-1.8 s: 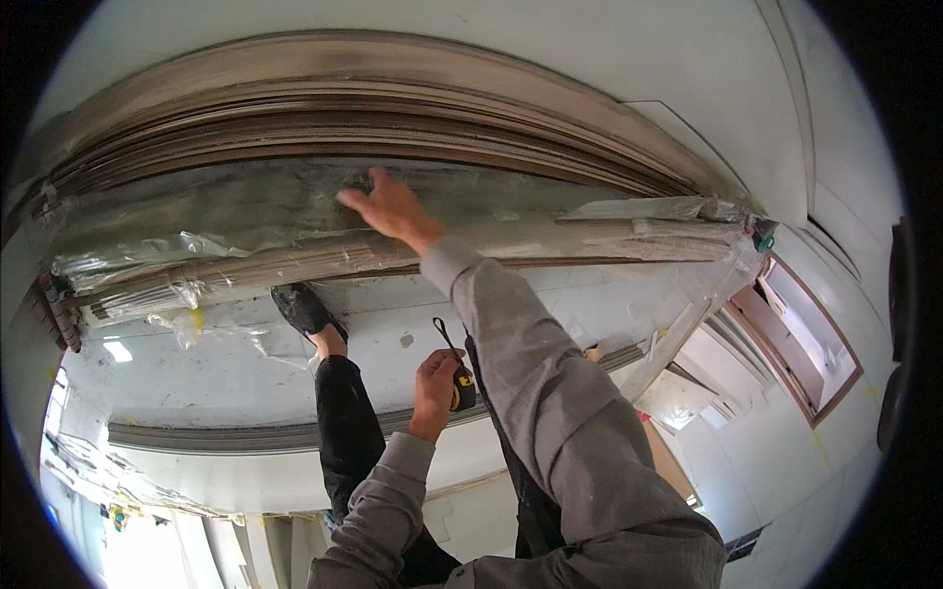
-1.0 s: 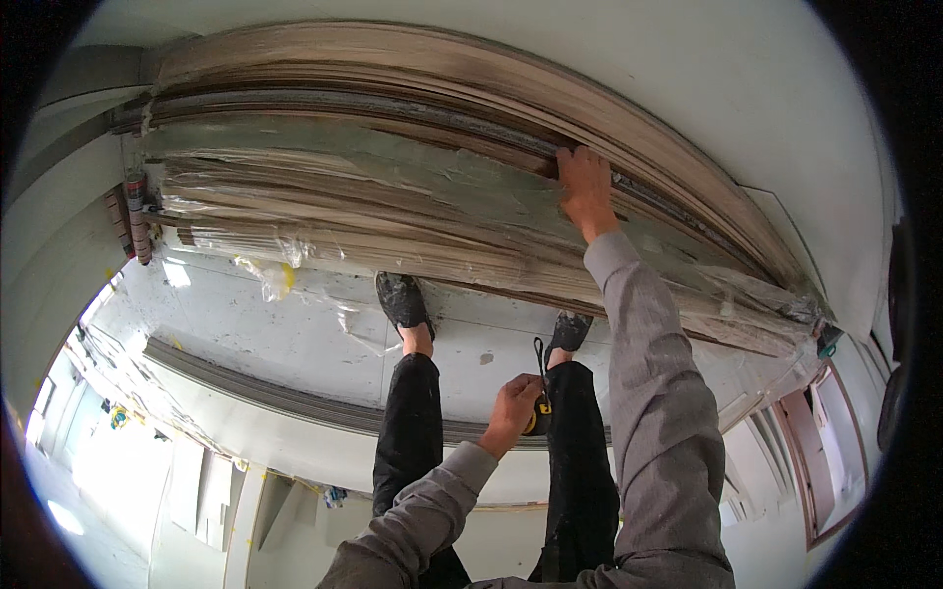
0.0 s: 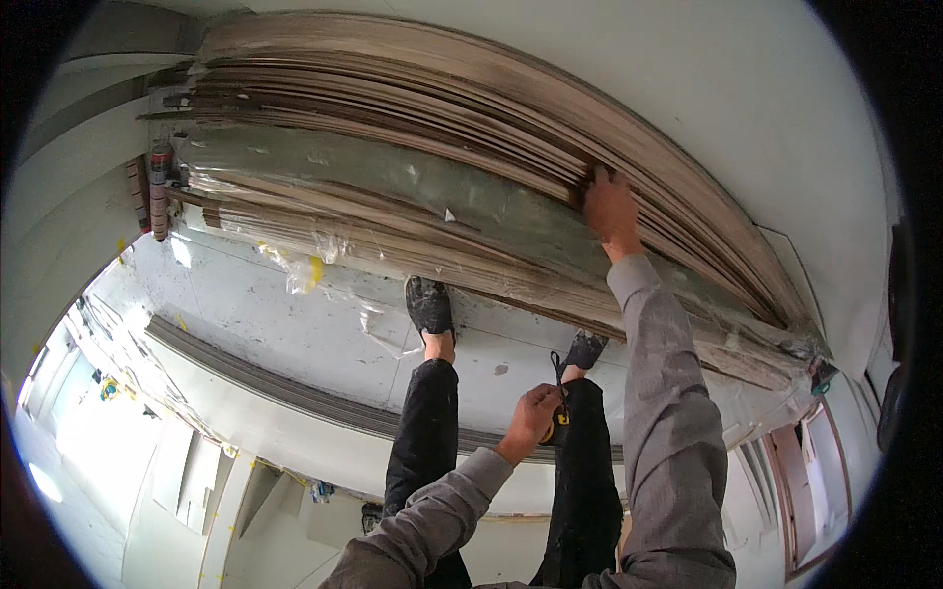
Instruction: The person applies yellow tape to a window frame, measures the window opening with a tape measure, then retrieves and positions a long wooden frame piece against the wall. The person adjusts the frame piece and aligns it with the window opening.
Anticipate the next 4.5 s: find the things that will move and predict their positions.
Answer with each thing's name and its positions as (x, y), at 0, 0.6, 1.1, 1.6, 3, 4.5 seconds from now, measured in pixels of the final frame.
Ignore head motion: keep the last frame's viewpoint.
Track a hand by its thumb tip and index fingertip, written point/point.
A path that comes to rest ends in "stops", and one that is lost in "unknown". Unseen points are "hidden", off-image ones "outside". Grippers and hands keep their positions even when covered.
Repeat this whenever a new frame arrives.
yellow and black tape measure: (556, 426) (556, 424) (554, 430) (558, 416) (565, 408) (566, 410)
bunch of loose copper trim strips: (479, 140) (486, 134) (491, 137) (423, 99) stops
left hand: (558, 392)/(565, 396) (557, 390)/(566, 394) (559, 395)/(568, 397) (562, 380)/(567, 387) (566, 373)/(575, 375) (566, 370)/(573, 380)
right hand: (592, 186)/(606, 167) (590, 173)/(603, 154) (595, 186)/(607, 176) (589, 129)/(606, 102) (627, 121)/(629, 109) (590, 139)/(608, 112)

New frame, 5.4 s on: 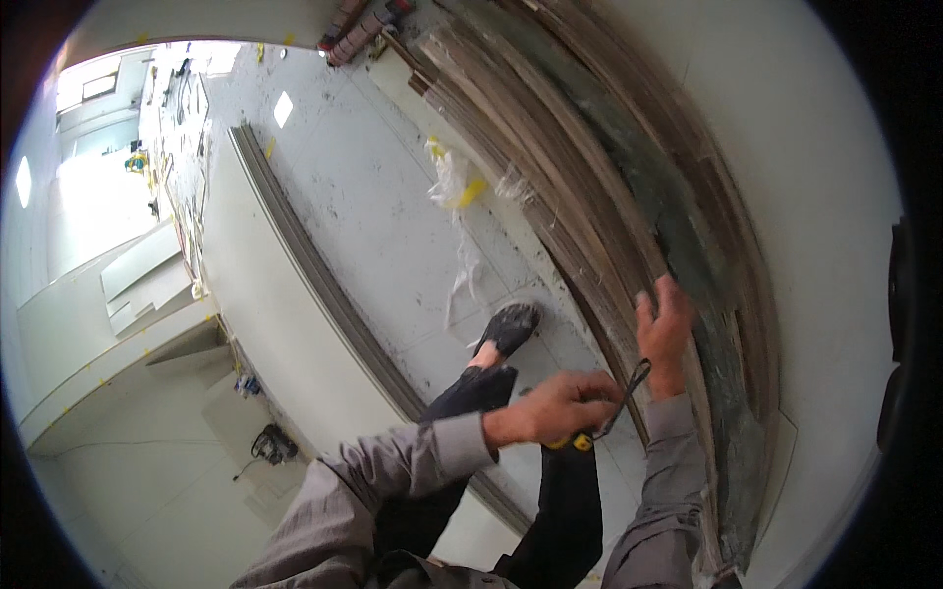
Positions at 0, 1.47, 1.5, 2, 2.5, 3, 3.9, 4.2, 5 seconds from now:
yellow and black tape measure: (572, 434) hidden hidden hidden (486, 300) stops
plastic-wrapped bundle of trim strips: (553, 236) (578, 253) (580, 252) (574, 286) (584, 292) (584, 298) (576, 290) stops
plastic-wrapped bundle of trim strips: (589, 228) (589, 228) (589, 228) (589, 228) (589, 228) (589, 228) (655, 342) (651, 351) (638, 335)
left hand: (609, 402)/(615, 397) (555, 257)/(554, 255) (558, 257)/(555, 258) (538, 279)/(542, 270) (483, 197)/(500, 190) (485, 148)/(488, 153) (585, 223)/(621, 215) (592, 209)/(600, 199) (591, 238)/(610, 234)
right hand: (637, 297)/(657, 276) (637, 367)/(651, 352) (640, 369)/(655, 354) (641, 445)/(669, 419) (617, 406)/(627, 396) (606, 361)/(620, 349) (659, 376)/(671, 364) (686, 394)/(697, 386) (662, 403)/(684, 387)

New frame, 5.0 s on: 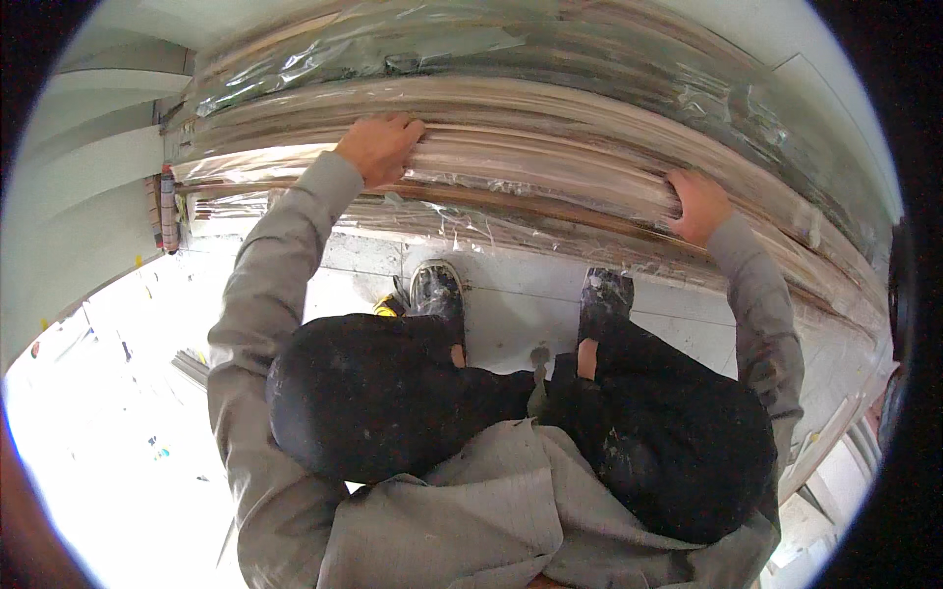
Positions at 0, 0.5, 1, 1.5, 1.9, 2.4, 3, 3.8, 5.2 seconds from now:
plastic-wrapped bundle of trim strips: (523, 169) (518, 293) (501, 210) (525, 218) (526, 225) (541, 239) (526, 231) (524, 254) (524, 254)
left hand: (397, 159)/(405, 137) (394, 286)/(403, 265) (403, 209)/(406, 186) (426, 223)/(439, 194) (423, 230)/(421, 216) (419, 242)/(417, 235) (421, 227)/(424, 201) (436, 239)/(425, 187) (413, 161)/(414, 134)
right hand: (673, 218)/(671, 178) (666, 322)/(665, 276) (683, 278)/(687, 230) (671, 280)/(678, 246) (676, 277)/(688, 252) (677, 291)/(690, 278) (660, 228)/(663, 192) (665, 223)/(666, 192) (631, 136)/(640, 113)

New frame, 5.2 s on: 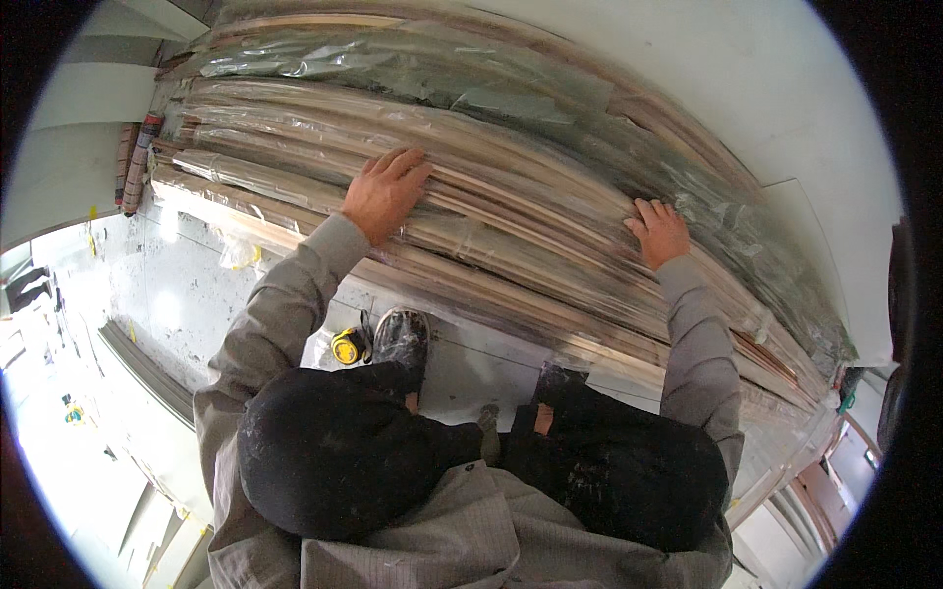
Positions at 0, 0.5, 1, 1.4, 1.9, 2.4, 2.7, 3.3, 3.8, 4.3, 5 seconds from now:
plastic-wrapped bundle of trim strips: (516, 206) (525, 189) (551, 226) (547, 276) (546, 294) (519, 308) (524, 308) (499, 303) (446, 272) stops
left hand: (418, 192)/(428, 165) (413, 156)/(424, 119) (372, 170)/(391, 149) (321, 206)/(346, 171) (326, 222)/(348, 195) (332, 243)/(352, 224) (339, 250)/(358, 234) (345, 272)/(362, 264) (404, 238)/(395, 203) (416, 239)/(397, 209) (417, 220)/(401, 183)
right hand: (626, 218)/(639, 198) (617, 235)/(630, 223) (646, 268)/(659, 232) (636, 329)/(642, 317) (619, 337)/(627, 326) (593, 361)/(605, 343) (589, 360)/(605, 351) (603, 321)/(610, 306) (615, 321)/(623, 307) (619, 280)/(630, 251) (619, 280)/(626, 259)

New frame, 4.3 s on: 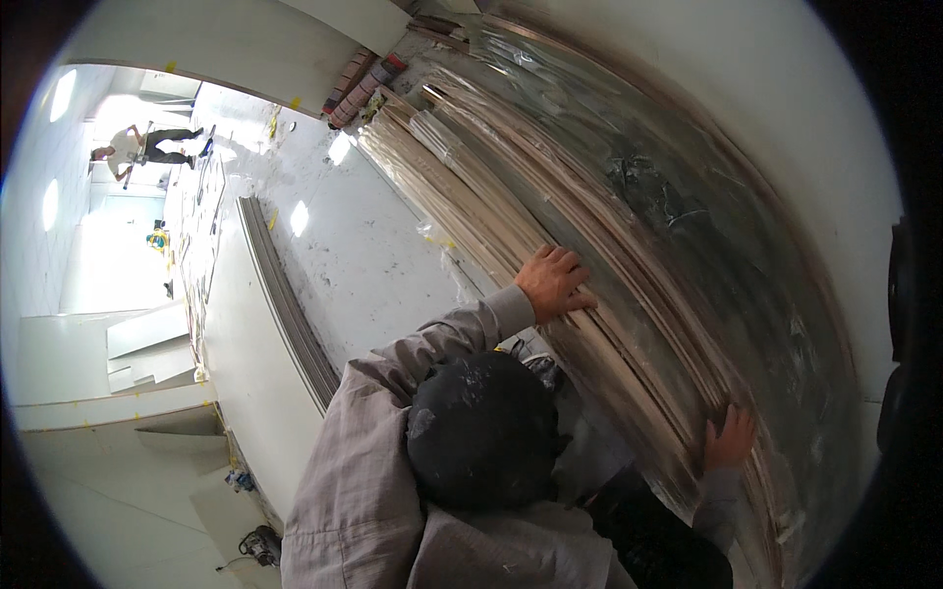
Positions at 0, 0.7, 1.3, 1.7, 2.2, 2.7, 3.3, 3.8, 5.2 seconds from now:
green translucent plastic sheet: (715, 243) (715, 243) (715, 243) (715, 243) (715, 243) (715, 243) (715, 243) (715, 243) (745, 296)
slim plastic-wrapped bundle of copper trim: (663, 294) (663, 294) (663, 294) (688, 260) (745, 183) (694, 207) (729, 207) (744, 214) (744, 214)
plastic-sleeved pinkish trim strips: hidden hidden hidden (614, 274) (614, 274) (610, 273) (617, 310) (620, 335) (698, 391)
left hand: (588, 305)/(585, 270) (600, 291)/(602, 253) (628, 294)/(624, 260) (629, 288)/(620, 260) (632, 286)/(625, 260) (584, 236)/(590, 215) (564, 249)/(571, 237) (526, 272)/(537, 256) (639, 171)/(684, 160)
right hand: (712, 424)/(733, 405) (712, 425)/(727, 409) (761, 393)/(775, 378) (744, 409)/(766, 384) (812, 399)/(823, 380) (766, 379)/(776, 390) (799, 392)/(797, 410) (697, 416)/(709, 415) (812, 374)/(837, 350)

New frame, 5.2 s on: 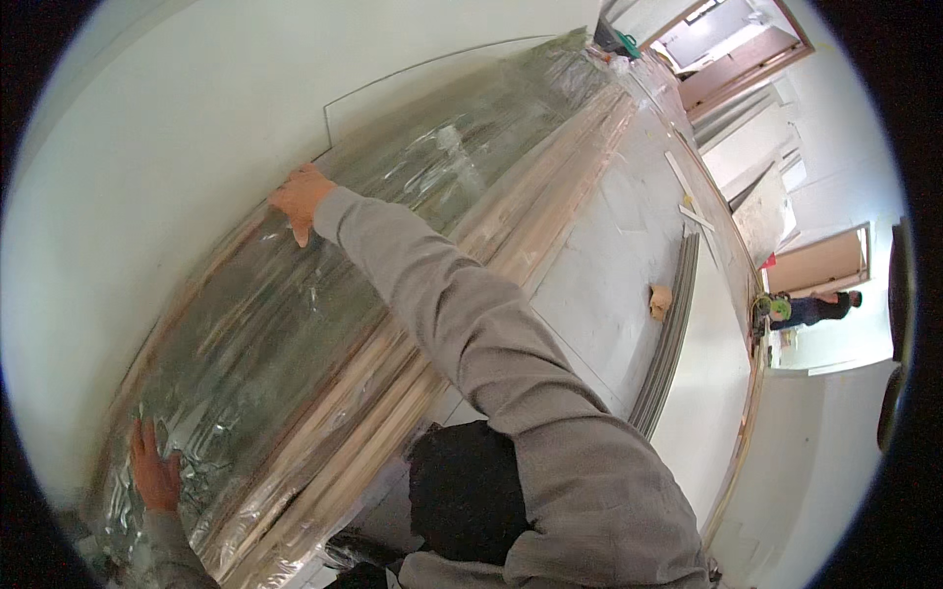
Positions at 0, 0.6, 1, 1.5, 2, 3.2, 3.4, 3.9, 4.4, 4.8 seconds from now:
green translucent plastic sheet: (273, 302) (325, 397) (384, 412) (372, 423) (332, 460) (311, 473) stops
slim plastic-wrapped bundle of copper trim: (221, 258) (221, 258) (221, 258) (221, 258) (221, 258) (221, 258) (221, 258) (221, 258) (180, 340) (178, 335)
left hand: (170, 464)/(150, 427) (213, 505)/(213, 482) (333, 559)/(334, 536) (344, 553)/(348, 531) (365, 550)/(345, 525) (157, 426)/(148, 411) (158, 429)/(149, 414) (150, 428)/(142, 414) (144, 420)/(140, 406) (136, 408)/(135, 404)
right hand: (304, 238)/(283, 204) (442, 327)/(437, 320) (472, 360)/(461, 340) (610, 176)/(601, 174) (513, 212)/(511, 209) (291, 244)/(288, 238) (287, 248)/(286, 243) (285, 247)/(286, 242) (279, 243)/(284, 238) (276, 238)/(281, 232)

